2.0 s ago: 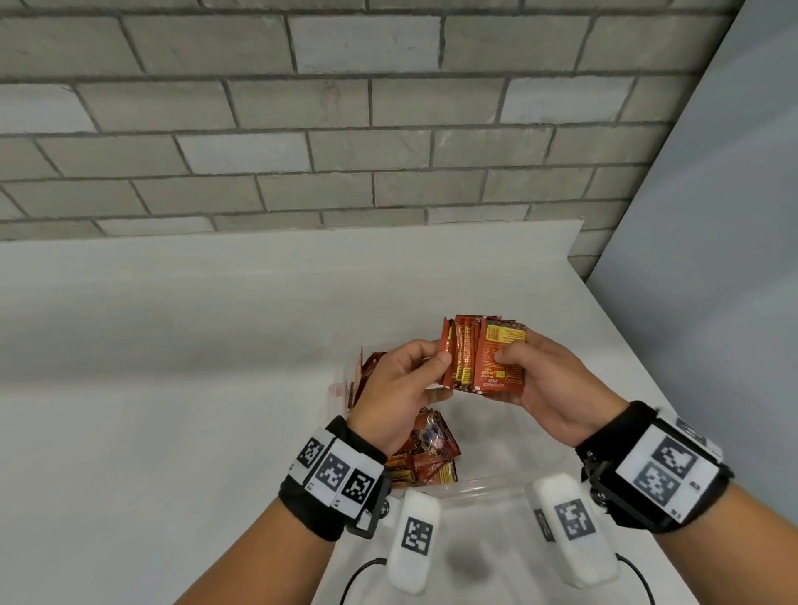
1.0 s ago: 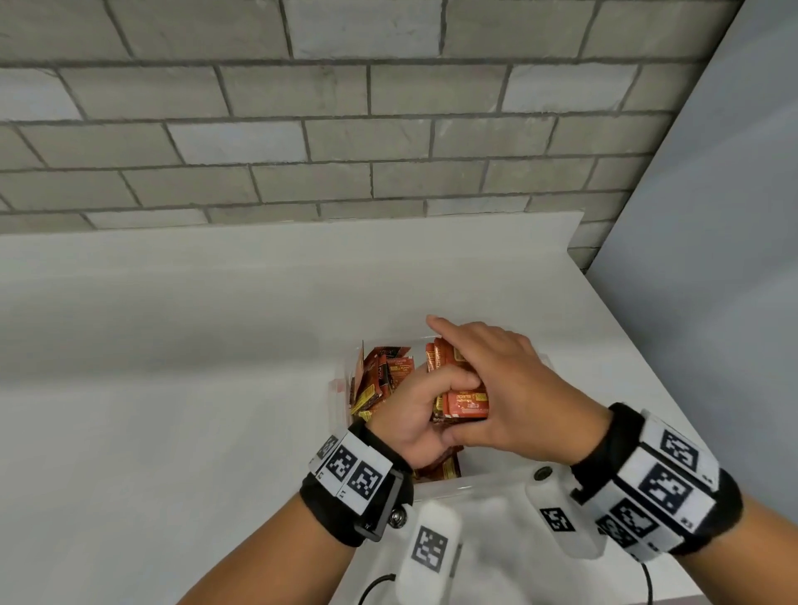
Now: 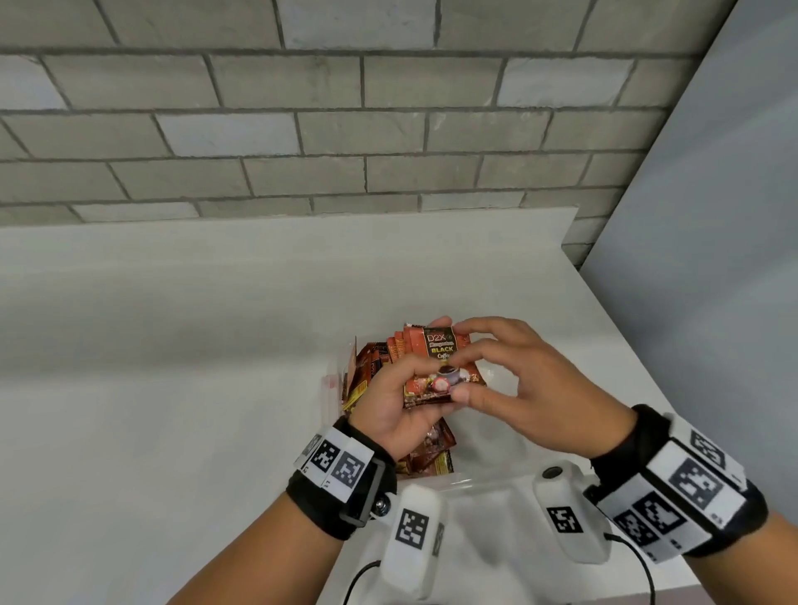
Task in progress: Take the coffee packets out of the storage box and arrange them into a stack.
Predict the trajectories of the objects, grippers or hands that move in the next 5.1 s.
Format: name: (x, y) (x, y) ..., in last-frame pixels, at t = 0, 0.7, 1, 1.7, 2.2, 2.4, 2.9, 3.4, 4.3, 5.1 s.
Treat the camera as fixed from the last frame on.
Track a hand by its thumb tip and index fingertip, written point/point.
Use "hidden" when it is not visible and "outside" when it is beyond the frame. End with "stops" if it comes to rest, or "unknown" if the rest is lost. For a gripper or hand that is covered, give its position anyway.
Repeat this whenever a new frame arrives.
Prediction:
bunch of orange coffee packets: (409, 355) (376, 337) (366, 340) (360, 335) (380, 343) (389, 356) (378, 349) (377, 346) (327, 348) (332, 345)
orange coffee packet: (443, 362) (479, 346) (483, 367) (475, 363) (466, 361) (466, 361) (466, 361) hidden hidden hidden
orange coffee packet: hidden hidden hidden hidden hidden hidden (412, 348) (451, 361) (462, 361) (457, 359)
left hand: (447, 361)/(455, 326) (389, 323)/(400, 320) (380, 324)/(392, 321) (375, 318)/(384, 313) (389, 336)/(400, 315) (415, 346)/(420, 323) (417, 352)/(414, 313) (403, 341)/(402, 311) (342, 337)/(349, 307) (345, 334)/(351, 305)
right hand: (457, 392)/(445, 363) (499, 331)/(494, 332) (497, 352)/(494, 354) (494, 342)/(490, 343) (431, 315)/(433, 313) (423, 347)/(416, 303) (432, 394)/(427, 358) (465, 341)/(456, 337) (492, 348)/(492, 348) (489, 336)/(491, 340)

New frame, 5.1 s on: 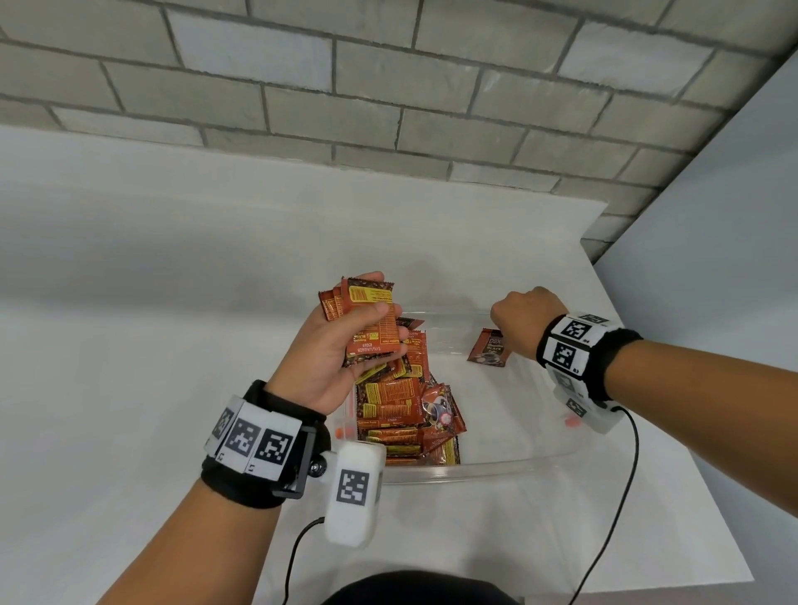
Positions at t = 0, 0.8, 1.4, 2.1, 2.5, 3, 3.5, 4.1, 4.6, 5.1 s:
bunch of orange coffee packets: (363, 317) (399, 344) (403, 321) (425, 328) (394, 336) (376, 344) (374, 341) (386, 339) (425, 353) (418, 330)
orange coffee packet: (490, 348) (518, 365) (518, 365) (518, 365) (518, 365) hidden hidden hidden hidden hidden
orange coffee packet: hidden (451, 348) (455, 330) (476, 351) (508, 349) (493, 349) (486, 350) (487, 350) (498, 354) (515, 362)
orange coffee packet: hidden hidden hidden hidden hidden hidden hidden hidden (450, 360) (464, 349)
left hand: (383, 308)/(387, 275) (439, 329)/(444, 309) (443, 323)/(442, 298) (464, 338)/(462, 292) (421, 311)/(419, 294) (400, 320)/(403, 306) (394, 315)/(398, 301) (403, 316)/(410, 314) (457, 347)/(450, 318) (461, 338)/(454, 309)
right hand: (513, 326)/(517, 330) (473, 315)/(481, 303) (460, 376)/(457, 360) (485, 323)/(470, 304) (522, 338)/(522, 338) (512, 350)/(513, 344) (509, 330)/(513, 331) (512, 333)/(521, 330) (466, 348)/(456, 309) (481, 381)/(487, 371)

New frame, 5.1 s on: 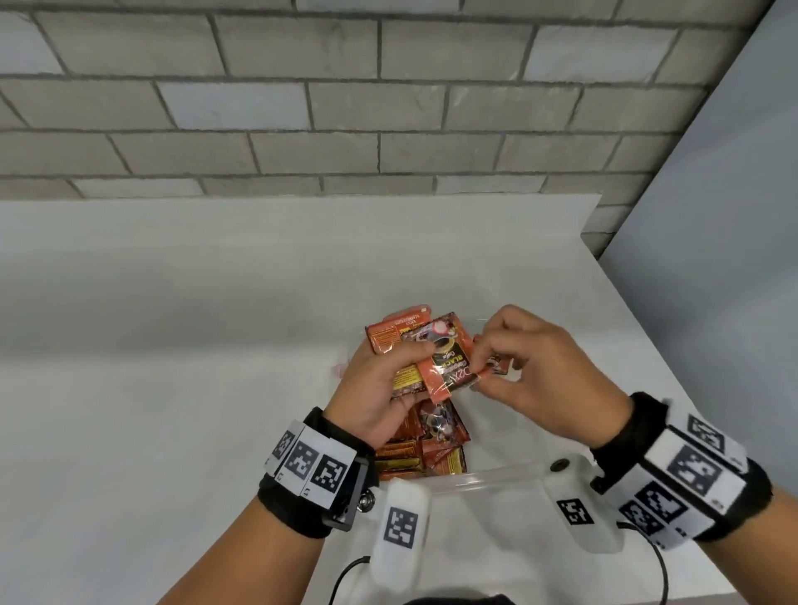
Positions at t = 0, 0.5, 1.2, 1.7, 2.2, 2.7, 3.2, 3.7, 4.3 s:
bunch of orange coffee packets: (399, 342) (394, 344) (396, 358) (383, 368) (377, 368) (375, 368) (385, 369) (408, 375) (398, 359)
orange coffee packet: (445, 355) (442, 352) (484, 338) (489, 355) (483, 359) (480, 358) (484, 357) (489, 365) (489, 365)
left hand: (438, 345)/(436, 317) (436, 348)/(430, 308) (429, 350)/(423, 325) (411, 357)/(411, 331) (401, 354)/(404, 329) (401, 353)/(403, 327) (410, 352)/(411, 336) (444, 371)/(436, 335) (441, 351)/(435, 319)
right hand: (466, 386)/(468, 375) (456, 361)/(459, 334) (503, 316)/(492, 311) (512, 338)/(504, 341) (507, 343)/(504, 344) (507, 341)/(503, 344) (507, 345)/(505, 340) (449, 333)/(440, 323) (466, 387)/(461, 359)

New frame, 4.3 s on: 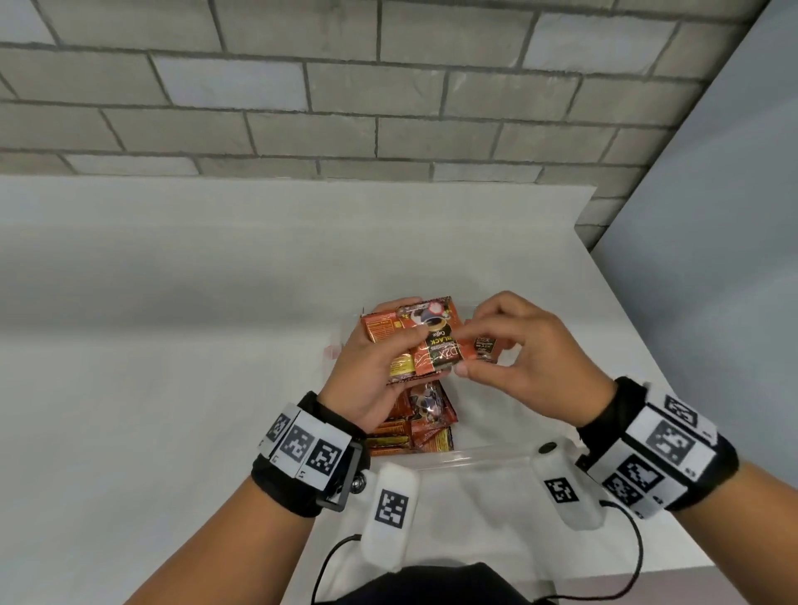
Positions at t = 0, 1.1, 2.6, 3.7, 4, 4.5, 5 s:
bunch of orange coffee packets: (389, 339) (384, 357) (383, 364) (399, 352) (404, 352) (403, 349) (375, 341)
orange coffee packet: (431, 336) (485, 346) (480, 344) (486, 350) hidden hidden hidden
orange coffee packet: hidden hidden hidden (443, 358) (448, 359) (451, 356) (482, 333)
left hand: (431, 332)/(426, 302) (408, 336)/(408, 314) (393, 353)/(407, 321) (440, 355)/(438, 317) (444, 355)/(440, 316) (438, 346)/(431, 310) (396, 322)/(392, 298)
right hand: (454, 367)/(451, 341) (506, 333)/(499, 334) (492, 335)/(499, 325) (465, 371)/(462, 345) (457, 349)/(469, 323) (460, 332)/(433, 316) (509, 317)/(501, 316)

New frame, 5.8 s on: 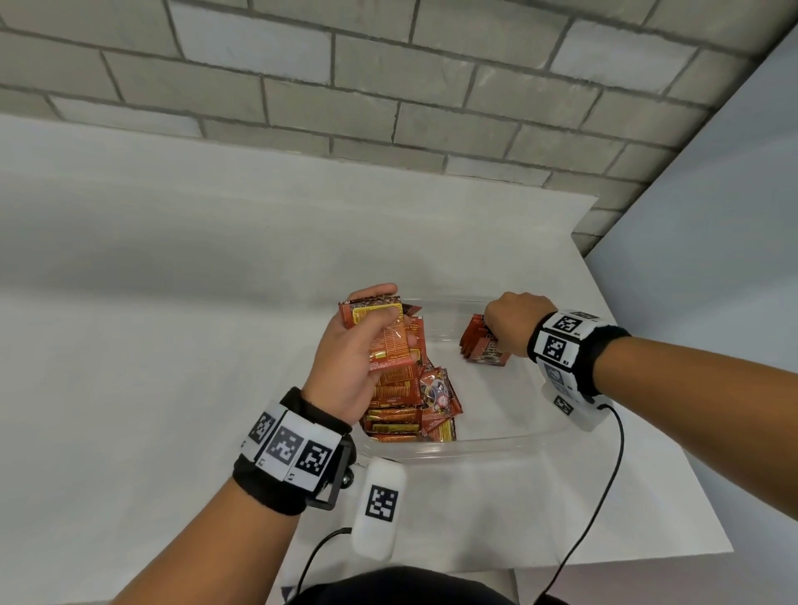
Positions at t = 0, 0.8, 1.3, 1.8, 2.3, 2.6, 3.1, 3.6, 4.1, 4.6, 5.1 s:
bunch of orange coffee packets: (380, 329) (382, 328) (402, 332) (414, 328) (430, 328) (400, 318) (375, 324) (364, 326) (369, 325) (378, 319) hidden
orange coffee packet: (485, 344) (483, 342) (488, 340) (512, 345) (512, 345) hidden hidden hidden hidden hidden hidden
orange coffee packet: hidden hidden hidden (470, 288) (478, 345) (497, 337) (484, 345) (481, 344) (483, 344) (485, 345) (498, 354)
left hand: (395, 310)/(400, 286) (396, 307)/(401, 283) (408, 317)/(420, 291) (442, 301)/(445, 295) (465, 341)/(469, 318) (436, 321)/(430, 306) (409, 318)/(406, 300) (396, 317)/(395, 301) (403, 319)/(400, 303) (405, 310)/(407, 307) (447, 322)/(453, 311)
right hand: (505, 335)/(508, 336) (500, 338)/(496, 329) (484, 316)/(497, 312) (484, 316)/(504, 315) (487, 323)/(479, 289) (507, 332)/(507, 323) (501, 347)/(497, 342) (499, 352)/(503, 335) (503, 340)/(500, 332) (502, 348)/(502, 330) (473, 310)/(468, 311)

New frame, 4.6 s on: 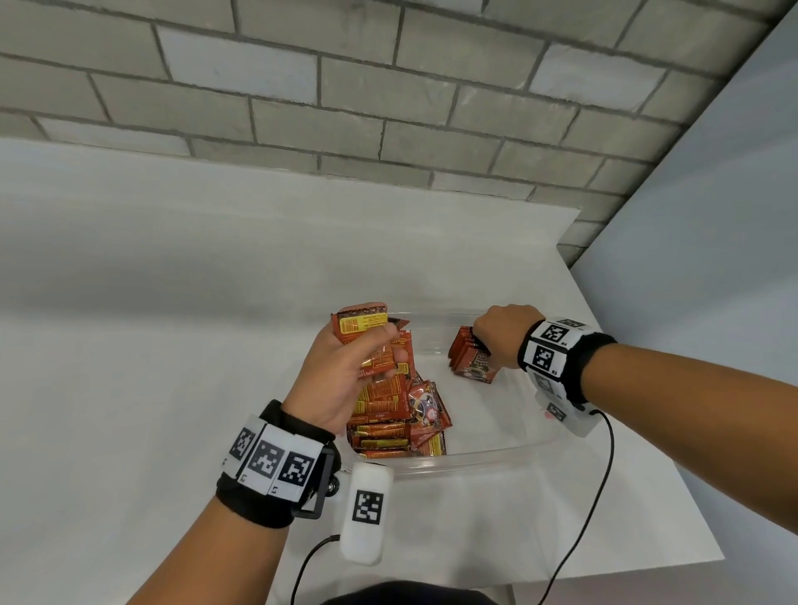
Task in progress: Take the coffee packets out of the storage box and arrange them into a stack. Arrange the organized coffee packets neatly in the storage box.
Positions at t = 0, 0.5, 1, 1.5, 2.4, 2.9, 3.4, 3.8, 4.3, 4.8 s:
orange coffee packet: hidden (432, 342) (492, 315) (506, 337) (479, 356) stops
left hand: (392, 325)/(393, 321) (433, 336)/(439, 324) (448, 299)/(472, 330) (498, 342)/(503, 334) (467, 328)/(477, 356) (466, 329)/(477, 348) (463, 315)/(485, 336) (464, 313)/(485, 337) (462, 313)/(479, 331) (320, 284)/(335, 295)
right hand: (490, 360)/(490, 342) (458, 323)/(454, 324) (509, 308)/(507, 307) (511, 324)/(498, 303) (495, 362)/(496, 353) (492, 378)/(504, 383) (483, 381)/(493, 386) (482, 381)/(494, 384) (490, 376)/(505, 389) (466, 370)/(470, 373)

